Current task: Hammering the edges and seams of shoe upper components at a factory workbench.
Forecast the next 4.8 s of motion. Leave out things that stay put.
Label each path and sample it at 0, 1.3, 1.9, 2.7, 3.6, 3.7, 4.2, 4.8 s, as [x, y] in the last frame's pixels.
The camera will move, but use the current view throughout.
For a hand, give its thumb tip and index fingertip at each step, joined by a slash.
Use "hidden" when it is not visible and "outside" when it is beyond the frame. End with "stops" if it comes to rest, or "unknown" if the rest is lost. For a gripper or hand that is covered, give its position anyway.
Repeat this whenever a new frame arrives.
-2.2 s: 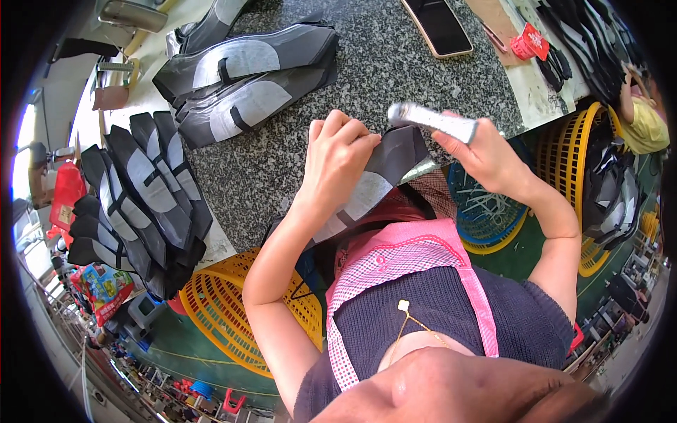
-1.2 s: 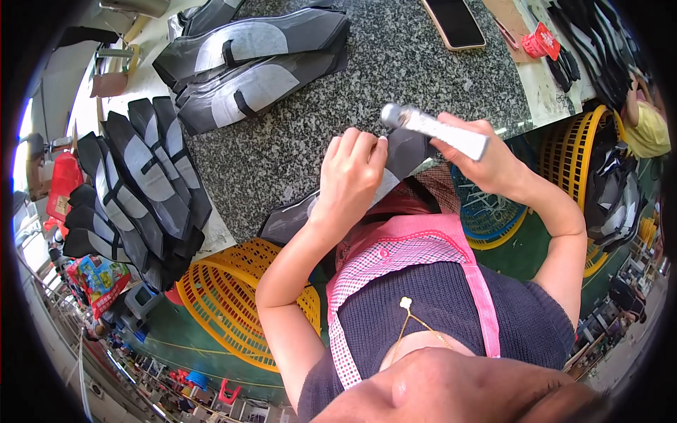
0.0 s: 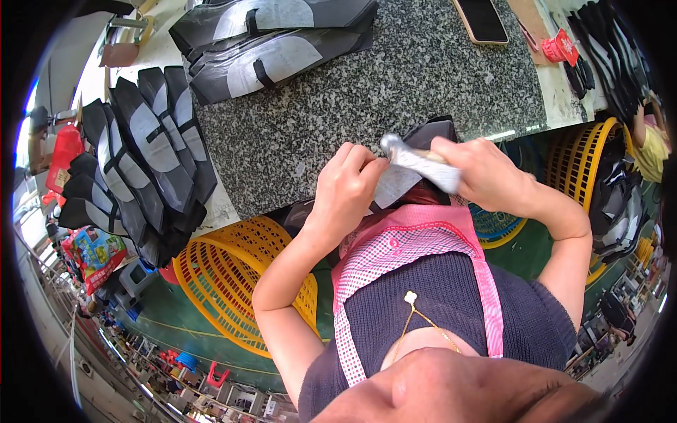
metal hammer with wooden handle: [425, 164] [459, 108] [419, 156] [409, 148] [436, 128] [416, 161] [413, 134] [402, 162]
black and grey shoe upper: [381, 185] [409, 148] [401, 158] [402, 157] [424, 128] [424, 128] [418, 129] [414, 128]
left hand: [375, 174]/[383, 164] [391, 142]/[394, 134] [373, 159]/[370, 153] [367, 172]/[368, 166] [374, 159]/[374, 150] [366, 161]/[367, 150] [358, 171]/[358, 162] [357, 174]/[350, 171]
right hand: [439, 165]/[448, 155] [453, 130]/[464, 126] [430, 161]/[436, 151] [424, 155]/[433, 150] [432, 147]/[439, 141] [428, 163]/[434, 151] [420, 155]/[428, 148] [414, 166]/[416, 156]

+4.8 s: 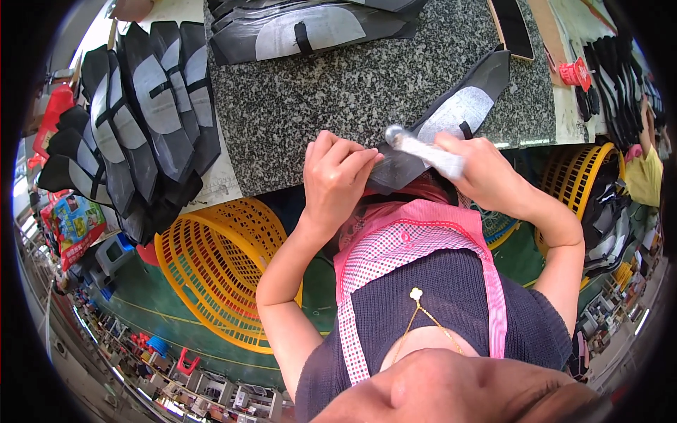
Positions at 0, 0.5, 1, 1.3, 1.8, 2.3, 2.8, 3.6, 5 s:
metal hammer with wooden handle: [428, 152] [428, 151] [416, 144] [417, 132] [533, 58] [400, 30] [403, 24] [478, 130] [467, 135]
black and grey shoe upper: [449, 121] [447, 123] [449, 116] [447, 111] [85, 140] [86, 160] stops
black and grey shoe upper: outside outside outside outside outside outside hidden [399, 158] [405, 165]
left hand: [378, 159]/[372, 155] [377, 164]/[376, 156] [408, 184]/[404, 160] [412, 175]/[418, 151] [120, 170]/[109, 158] outside unknown
right hand: [440, 158]/[443, 149] [433, 162]/[438, 149] [427, 157]/[435, 144] [429, 147]/[423, 138] [537, 62]/[519, 77] [400, 36]/[412, 47] [403, 31]/[416, 48] [479, 142]/[473, 139] [471, 145]/[479, 137]

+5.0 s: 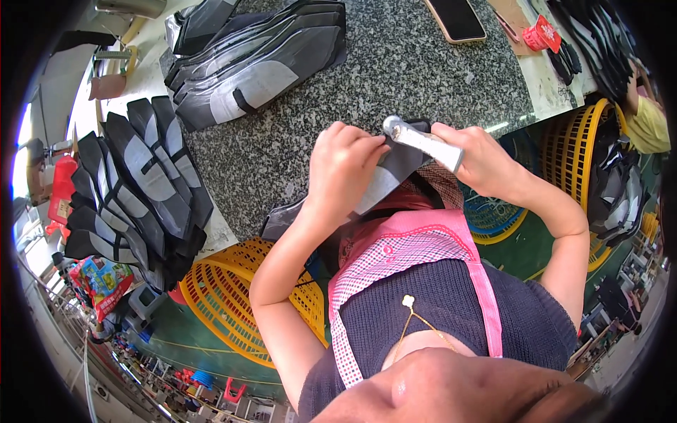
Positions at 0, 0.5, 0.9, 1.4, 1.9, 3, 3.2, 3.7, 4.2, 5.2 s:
metal hammer with wooden handle: [426, 143] [422, 136] [416, 151] [450, 102] [443, 104] [415, 133] [399, 172] [429, 106] [429, 118] [410, 157]
black and grey shoe upper: [365, 190] [364, 200] [363, 202] [379, 174] [393, 162] [385, 172] [385, 176] [393, 158] [409, 123] [404, 135]
left hand: [380, 152]/[380, 141] [372, 168]/[371, 162] [365, 177]/[361, 173] [381, 148]/[380, 141] [375, 154]/[378, 139] [363, 179]/[362, 173] [355, 184]/[351, 178] [363, 175]/[365, 163] [374, 162]/[374, 149] [360, 183]/[360, 174]
right hand: [432, 152]/[440, 140] [428, 153]/[435, 143] [423, 165]/[430, 153] [443, 122]/[442, 116] [440, 123]/[449, 119] [419, 151]/[425, 142] [412, 171]/[421, 161] [423, 131]/[429, 127] [420, 138]/[425, 133] [415, 170]/[419, 160]

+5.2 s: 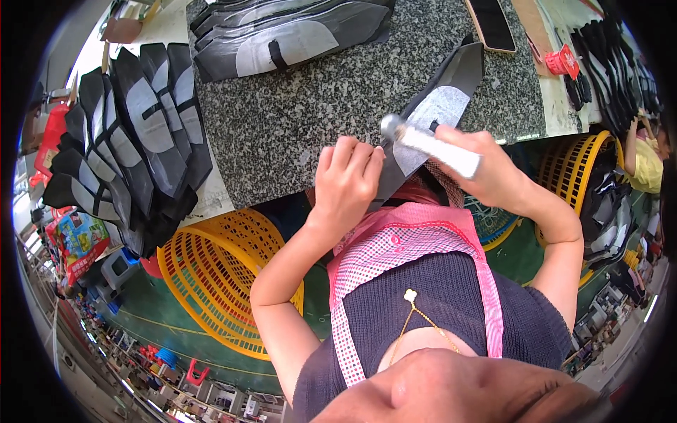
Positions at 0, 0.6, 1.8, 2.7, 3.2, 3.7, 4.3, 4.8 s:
metal hammer with wooden handle: [433, 146] [418, 139] [406, 154] [397, 153] [531, 45] outside outside outside
black and grey shoe upper: [429, 124] [422, 125] [430, 115] [429, 104] [57, 167] [88, 160] stops
black and grey shoe upper: [288, 48] [288, 48] [288, 48] [288, 48] [288, 48] [288, 48] [281, 46] [174, 77]
left hand: [376, 164]/[378, 155] [362, 173]/[362, 164] [364, 164]/[358, 156] [398, 174]/[399, 157] [103, 196]/[87, 184] [363, 36]/[350, 12] [380, 17]/[361, 9] [125, 119]/[132, 102]
right hand: [436, 159]/[440, 150] [429, 155]/[435, 146] [419, 160]/[416, 148] [413, 154]/[411, 147] [537, 53]/[518, 70] outside/[406, 14] outside/[400, 11] outside/[400, 12]

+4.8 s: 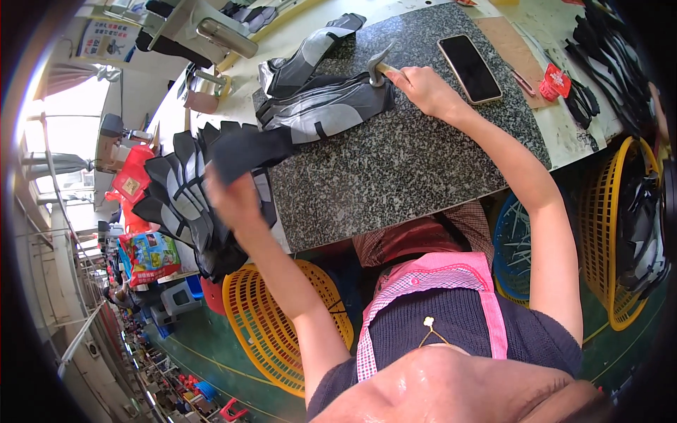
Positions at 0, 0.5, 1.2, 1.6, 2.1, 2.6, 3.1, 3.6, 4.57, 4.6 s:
metal hammer with wooden handle: [386, 70] [397, 74] [469, 172] [474, 176] [474, 156] [476, 161] [467, 179] [463, 172] [468, 168] [470, 165]
black and grey shoe upper: [249, 151] [339, 220] [398, 210] [405, 199] [408, 196] [409, 200] [408, 207] [411, 213] [424, 193] [425, 192]
left hand: [214, 175]/[219, 165] [351, 197]/[335, 189] [418, 174]/[409, 159] [435, 168]/[436, 154] [431, 171]/[436, 165] [431, 178]/[432, 170] [429, 185]/[428, 178] [422, 198]/[423, 191] [429, 177]/[431, 169] [426, 180]/[426, 171]
right hand: [387, 74]/[408, 90] [398, 86]/[409, 93] [470, 184]/[465, 177] [475, 187]/[475, 185] [474, 167]/[480, 171] [475, 177]/[486, 175] [469, 183]/[480, 182] [468, 187]/[477, 181] [470, 174]/[472, 171] [469, 175]/[473, 173]

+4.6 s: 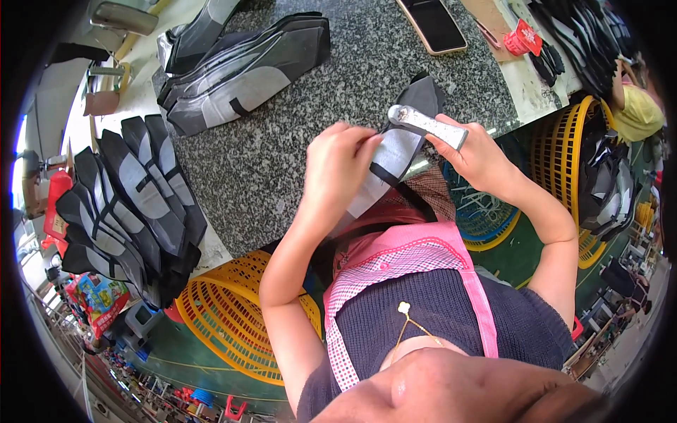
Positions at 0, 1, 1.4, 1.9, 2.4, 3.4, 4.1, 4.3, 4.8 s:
metal hammer with wooden handle: [429, 125] [432, 114] [405, 164] [407, 159] [416, 113] [404, 176] [401, 190] [411, 150] [391, 178]
black and grey shoe upper: [383, 167] [391, 169] [392, 173] [394, 171] [405, 139] [402, 142] [398, 144] [400, 136] [396, 133]
left hand: [376, 146]/[375, 135] [367, 176]/[370, 169] [363, 180]/[364, 172] [370, 183]/[367, 179] [376, 156]/[371, 152] [364, 186]/[361, 176] [353, 205]/[354, 189] [353, 185]/[353, 174] [345, 194]/[342, 186]
right hand: [431, 137]/[431, 132] [424, 135]/[422, 126] [416, 168]/[422, 157] [421, 164]/[424, 154] [419, 130]/[420, 124] [412, 176]/[422, 164] [415, 184]/[412, 175] [412, 173]/[408, 162] [403, 179]/[407, 170]

